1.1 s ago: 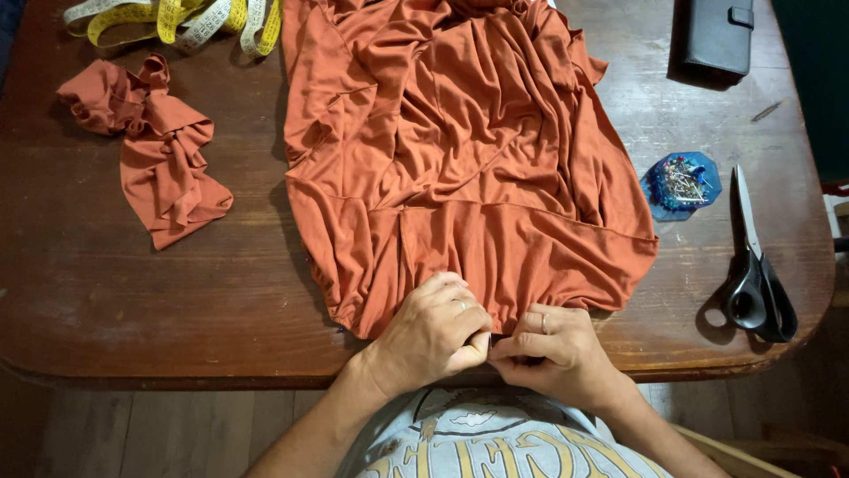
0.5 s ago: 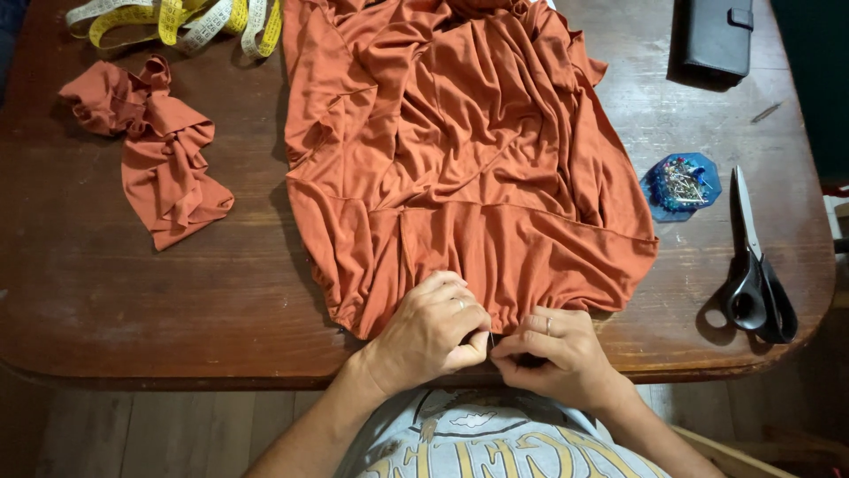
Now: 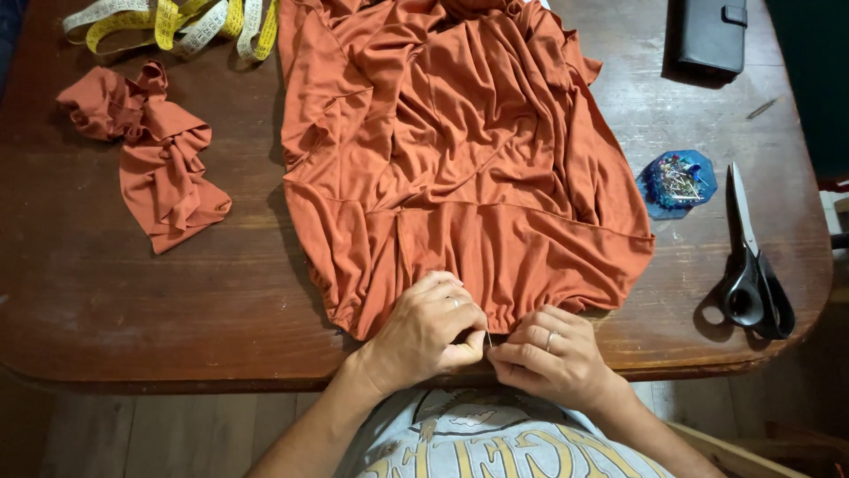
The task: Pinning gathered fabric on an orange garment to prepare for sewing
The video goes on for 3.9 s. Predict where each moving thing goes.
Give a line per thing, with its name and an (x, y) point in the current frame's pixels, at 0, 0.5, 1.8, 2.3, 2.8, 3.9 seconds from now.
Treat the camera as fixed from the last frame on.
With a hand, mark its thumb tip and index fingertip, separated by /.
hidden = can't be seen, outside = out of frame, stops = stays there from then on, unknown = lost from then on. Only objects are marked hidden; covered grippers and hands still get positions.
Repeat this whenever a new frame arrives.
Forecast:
left hand: (477, 323)/(477, 327) (479, 322)/(477, 328) (484, 319)/(479, 319) (484, 320)/(478, 321) (482, 323)/(480, 322) (495, 311)/(494, 315)
right hand: (487, 347)/(496, 350) (492, 339)/(498, 341) (496, 311)/(496, 304) (495, 318)/(494, 312) (498, 325)/(499, 312) (505, 335)/(498, 316)

